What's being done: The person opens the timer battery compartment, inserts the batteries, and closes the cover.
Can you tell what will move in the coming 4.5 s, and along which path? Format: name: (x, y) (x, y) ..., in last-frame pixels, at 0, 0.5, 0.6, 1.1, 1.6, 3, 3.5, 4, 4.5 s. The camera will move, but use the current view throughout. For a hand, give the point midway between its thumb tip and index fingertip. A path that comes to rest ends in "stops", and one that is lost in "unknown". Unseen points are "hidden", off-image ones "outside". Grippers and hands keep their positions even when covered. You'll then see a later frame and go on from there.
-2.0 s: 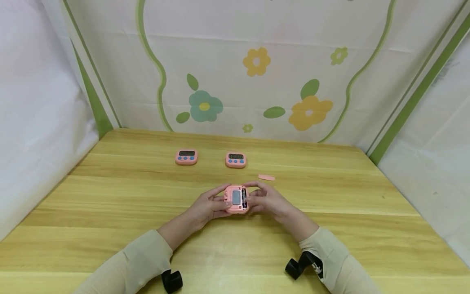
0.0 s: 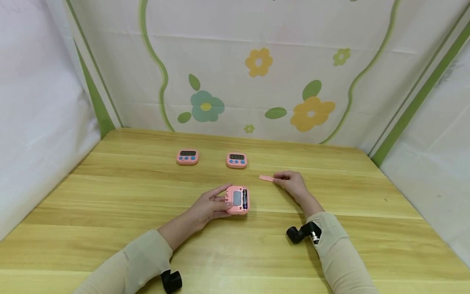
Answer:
pink battery cover: (267, 178) (267, 178) (267, 178) (268, 178) (269, 177) (255, 195) (250, 200) (247, 201) (246, 200)
right hand: (275, 178) (273, 180) (273, 180) (274, 180) (274, 178) (256, 187) (249, 191) stops

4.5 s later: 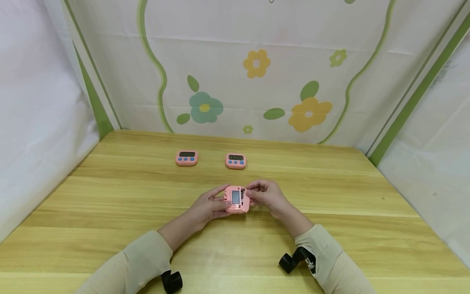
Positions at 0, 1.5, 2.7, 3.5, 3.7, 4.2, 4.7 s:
right hand: (247, 193) (243, 197) (241, 191) (243, 188) (242, 188) (240, 190) (234, 198)

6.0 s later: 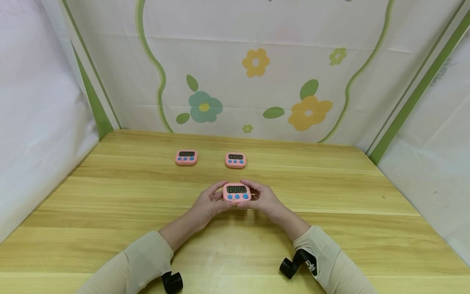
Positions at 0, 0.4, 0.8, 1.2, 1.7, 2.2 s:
pink digital timer: (236, 193) (237, 194) (238, 194) (238, 194) (258, 177) (274, 165)
right hand: (239, 193) (241, 194) (241, 195) (241, 195) (261, 179) (277, 167)

